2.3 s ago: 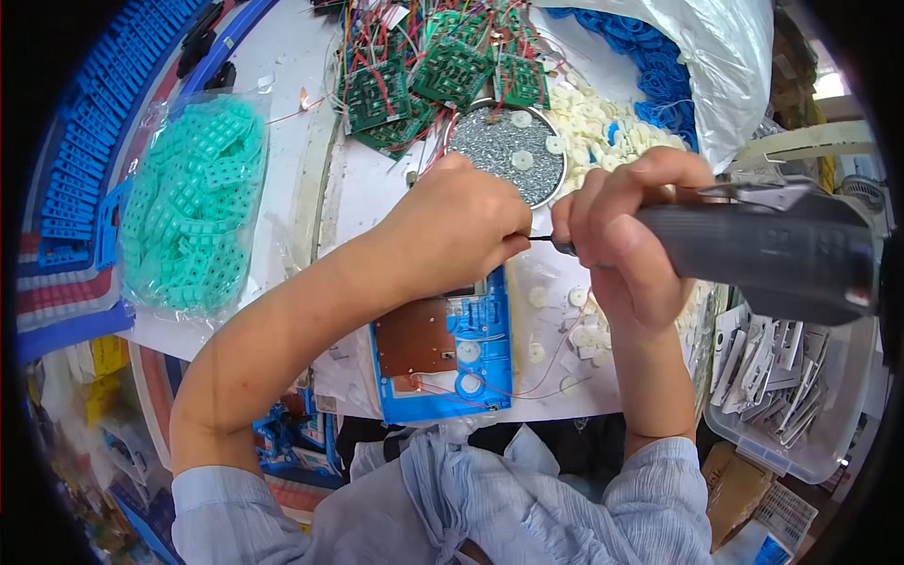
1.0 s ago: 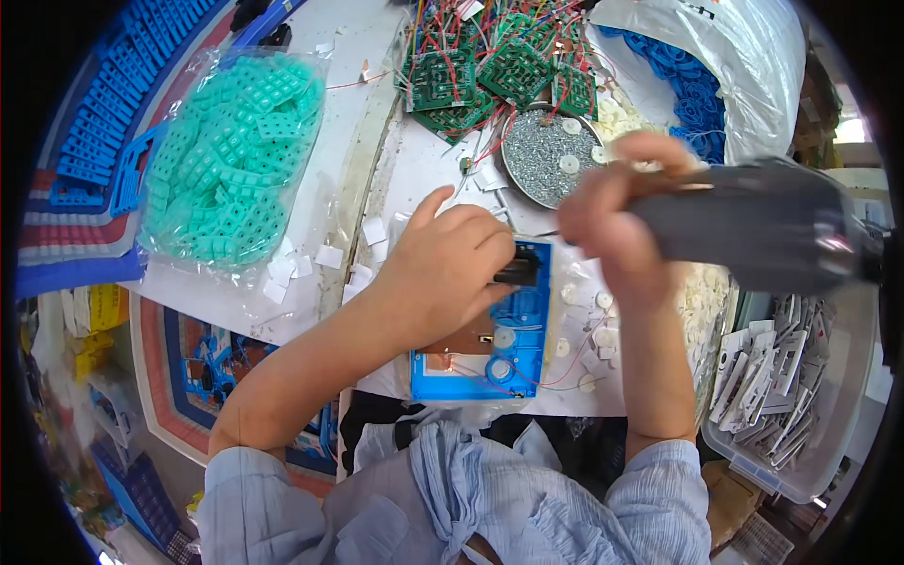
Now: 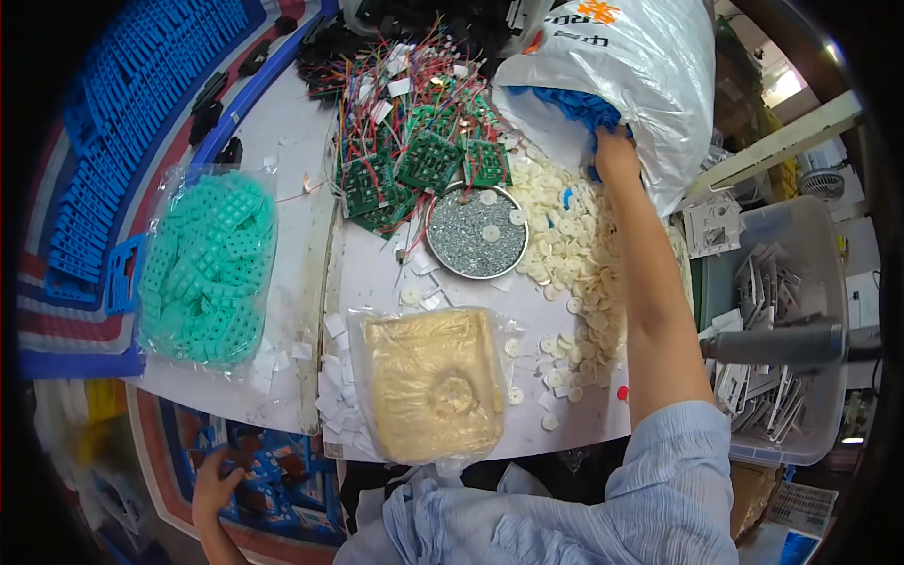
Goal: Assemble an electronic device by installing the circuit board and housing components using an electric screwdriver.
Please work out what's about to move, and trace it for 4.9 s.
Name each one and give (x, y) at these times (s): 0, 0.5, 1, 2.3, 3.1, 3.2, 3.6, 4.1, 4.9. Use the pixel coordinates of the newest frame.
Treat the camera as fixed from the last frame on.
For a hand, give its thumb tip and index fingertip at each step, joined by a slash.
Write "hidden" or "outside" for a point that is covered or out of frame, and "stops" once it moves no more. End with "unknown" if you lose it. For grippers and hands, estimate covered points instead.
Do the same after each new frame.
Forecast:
small round blue dial: hidden (436, 393) (447, 394) (446, 398) (458, 393) stops
blue plastic housing panel: (124, 274) (124, 274) (124, 274) (139, 267) (103, 202) (154, 277) (246, 340) (302, 315) (376, 324)
white printed faceplate: hidden hidden hidden hidden hidden hidden hidden (725, 246) (373, 350)
left hand: (238, 476)/(222, 449) (393, 436)/(402, 411) (436, 434)/(445, 411) (133, 248)/(117, 265) (111, 231)/(111, 205) (155, 293)/(160, 248) (252, 351)/(275, 287) (285, 350)/(254, 295) (320, 371)/(301, 317)
right hand: (602, 148)/(601, 132) (466, 394)/(441, 348) (467, 395)/(468, 376) (478, 383)/(477, 369) (601, 372)/(606, 360) (668, 345)/(675, 333) (729, 269)/(733, 269) (746, 274)/(742, 266) (382, 442)/(360, 389)

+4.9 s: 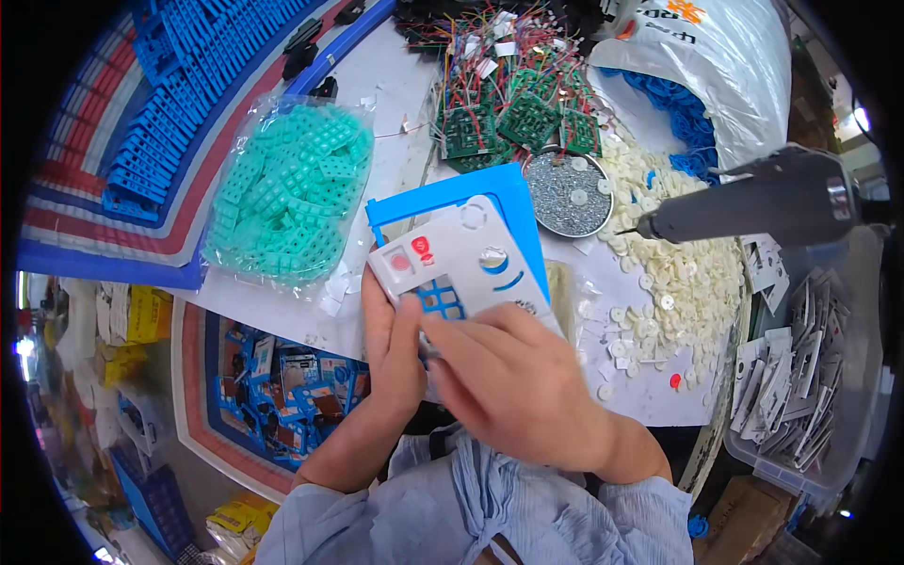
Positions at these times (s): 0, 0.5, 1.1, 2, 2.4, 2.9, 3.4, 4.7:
blue plastic housing panel: (463, 254) (465, 294) (469, 294) (433, 315) (428, 321) (431, 320) (426, 308) (435, 335)
white printed faceplate: (459, 275) (439, 320) (441, 318) (407, 342) (405, 348) (413, 347) (409, 326) (428, 367)
left hand: (400, 291)/(384, 243) (393, 297)/(392, 252) (384, 307)/(384, 265) (355, 331)/(346, 287) (355, 328)/(349, 287) (360, 326)/(356, 285) (355, 313)/(359, 278) (364, 353)/(354, 301)
right hand: (453, 368)/(447, 303) (492, 366)/(507, 282) (496, 363)/(505, 289) (465, 388)/(470, 305) (462, 396)/(465, 314) (460, 385)/(462, 307) (460, 398)/(462, 285) (481, 351)/(476, 327)

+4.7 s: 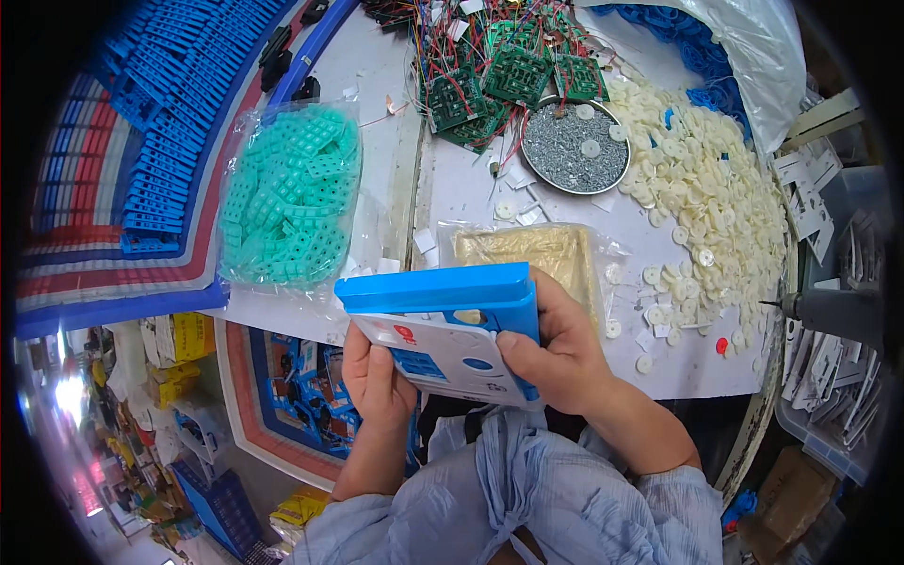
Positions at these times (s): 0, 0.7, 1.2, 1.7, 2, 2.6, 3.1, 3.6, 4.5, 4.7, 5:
blue plastic housing panel: (445, 322) (428, 341) (425, 355) (460, 314) (437, 278) (432, 248) (424, 263) (432, 272) (441, 262) (444, 263) (463, 354)
white printed faceplate: (441, 356) (424, 363) (425, 373) (464, 330) (448, 288) (422, 259) (404, 287) (416, 295) (442, 277) (452, 281) (480, 336)
left hand: (377, 345)/(367, 293) (478, 387)/(323, 266) (470, 392)/(336, 277) (372, 315)/(388, 282) (351, 287)/(391, 277) (369, 278)/(406, 262) (371, 296)/(414, 287) (379, 297)/(419, 282) (347, 303)/(384, 281) (339, 301)/(391, 275) (342, 252)/(425, 253)
right hand: (491, 338)/(486, 311) (476, 372)/(483, 352) (473, 399)/(473, 363) (518, 348)/(515, 247) (502, 365)/(508, 293) (485, 379)/(477, 280) (449, 397)/(469, 319) (478, 400)/(475, 345) (515, 376)/(502, 312) (523, 373)/(512, 307) (568, 328)/(559, 316)

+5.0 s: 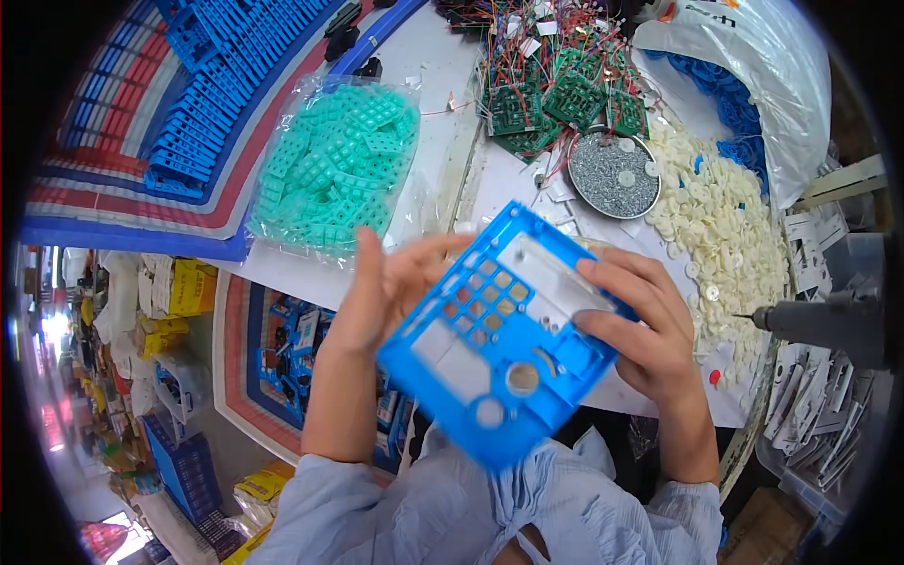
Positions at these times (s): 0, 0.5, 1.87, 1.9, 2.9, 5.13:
grey electric screwdriver: (831, 325) (831, 325) (831, 325) (831, 325) (806, 240) (835, 265)
blue plastic housing panel: (506, 333) (579, 291) (550, 305) (551, 305) (558, 291) (549, 305)
white printed faceplate: (506, 328) (582, 294) (549, 301) (550, 302) (543, 305) (546, 279)
small white plastic disc: hidden hidden hidden hidden (635, 276) (633, 336)
left hand: (401, 221)/(473, 240) (539, 380)/(530, 276) (499, 343)/(470, 352) (500, 344)/(470, 352) (608, 182)/(603, 177) (537, 349)/(548, 336)
right hand: (594, 328)/(591, 314) (625, 315)/(625, 283) (586, 312)/(603, 262) (587, 314)/(604, 266) (796, 247)/(785, 162) (632, 342)/(640, 340)

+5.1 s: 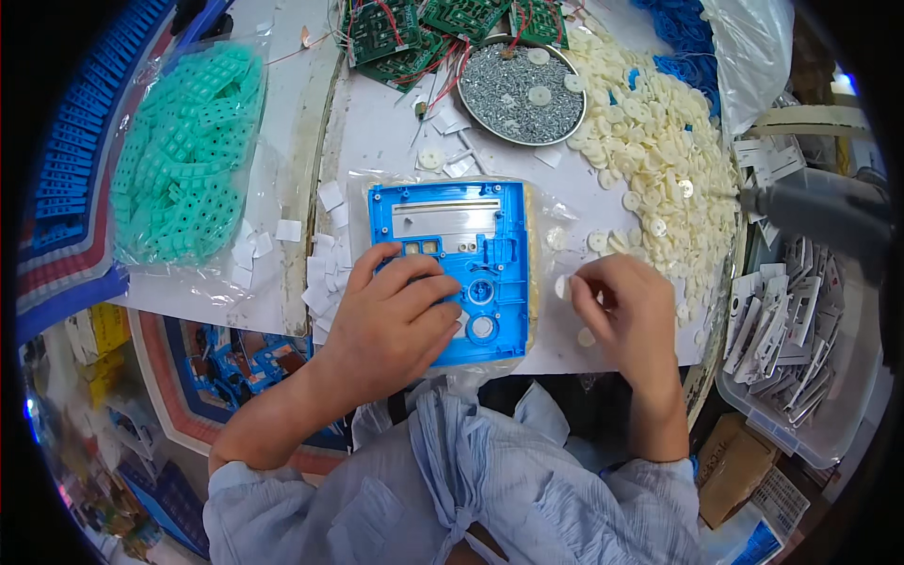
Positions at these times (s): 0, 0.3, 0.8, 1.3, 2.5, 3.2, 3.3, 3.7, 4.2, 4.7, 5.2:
grey electric screwdriver: (822, 218) (822, 218) (822, 218) (796, 165) (670, 364) (802, 269) (809, 237) (822, 269) stops
small white plastic disc: (566, 287) (488, 293) (490, 290) (487, 292) stops
mint green rubber keypad: hidden hidden hidden hidden hidden hidden hidden hidden (328, 228) (408, 347) (417, 326)
left hand: (447, 327)/(457, 310) (450, 328)/(467, 301) (451, 329)/(464, 304) (454, 325)/(470, 302) (444, 334)/(458, 315) (352, 285)/(360, 253) (305, 233)/(303, 214) (259, 85)/(241, 84) (283, 231)/(299, 203) (384, 342)/(384, 321) (401, 348)/(397, 315)
right hand: (566, 297)/(576, 294) (499, 294)/(514, 301) (496, 296)/(511, 294) (863, 231)/(841, 130) (520, 361)/(561, 309) (784, 261)/(806, 161) (788, 240)/(818, 161) (780, 275)/(846, 264) (526, 331)/(578, 254) (435, 349)/(409, 325) (426, 347)/(412, 304)

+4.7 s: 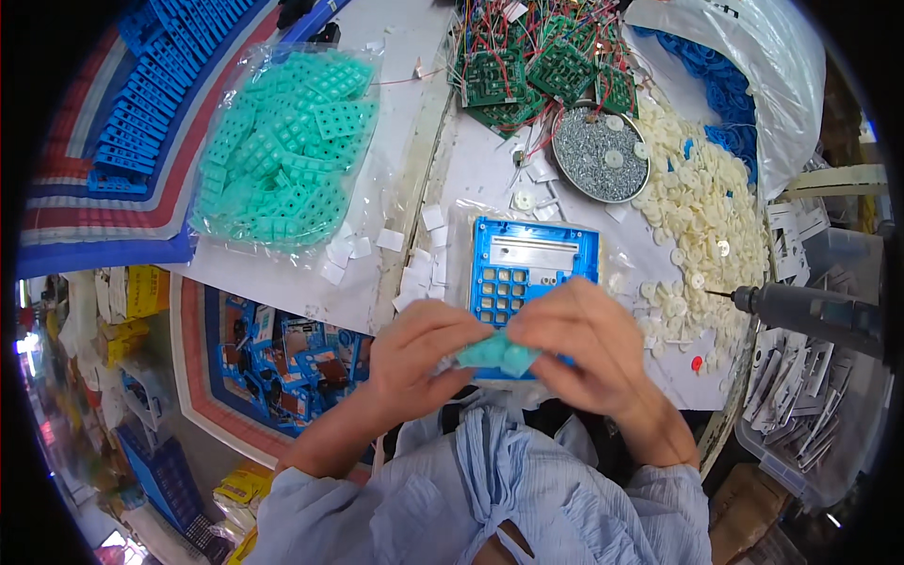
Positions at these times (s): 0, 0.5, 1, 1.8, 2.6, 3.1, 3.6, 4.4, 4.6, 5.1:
mint green rubber keypad: (497, 355) (504, 338) (504, 300) (504, 294) (508, 299) (508, 299) (508, 299) (508, 299) (508, 299) hidden
brown and green circuit board with wires: (493, 78) (493, 78) (493, 78) (493, 78) (398, 79) (414, 232) (389, 215) (412, 233) (407, 228) (381, 225)
left hand: (469, 350)/(480, 329) (481, 358)/(486, 328) (456, 337)/(467, 310) (454, 173)/(456, 148) (366, 123)/(375, 122) (400, 245)/(405, 205) (370, 228)/(390, 205) (394, 232)/(416, 228) (387, 226)/(404, 229) (356, 229)/(389, 206)
right hand: (522, 357)/(515, 331) (512, 356)/(512, 316) (509, 303)/(511, 275) (496, 404)/(493, 306) (554, 255)/(562, 202) (459, 214)/(458, 203) (511, 250)/(504, 242) (438, 207)/(436, 222) (460, 207)/(463, 223) (463, 253)/(461, 274)

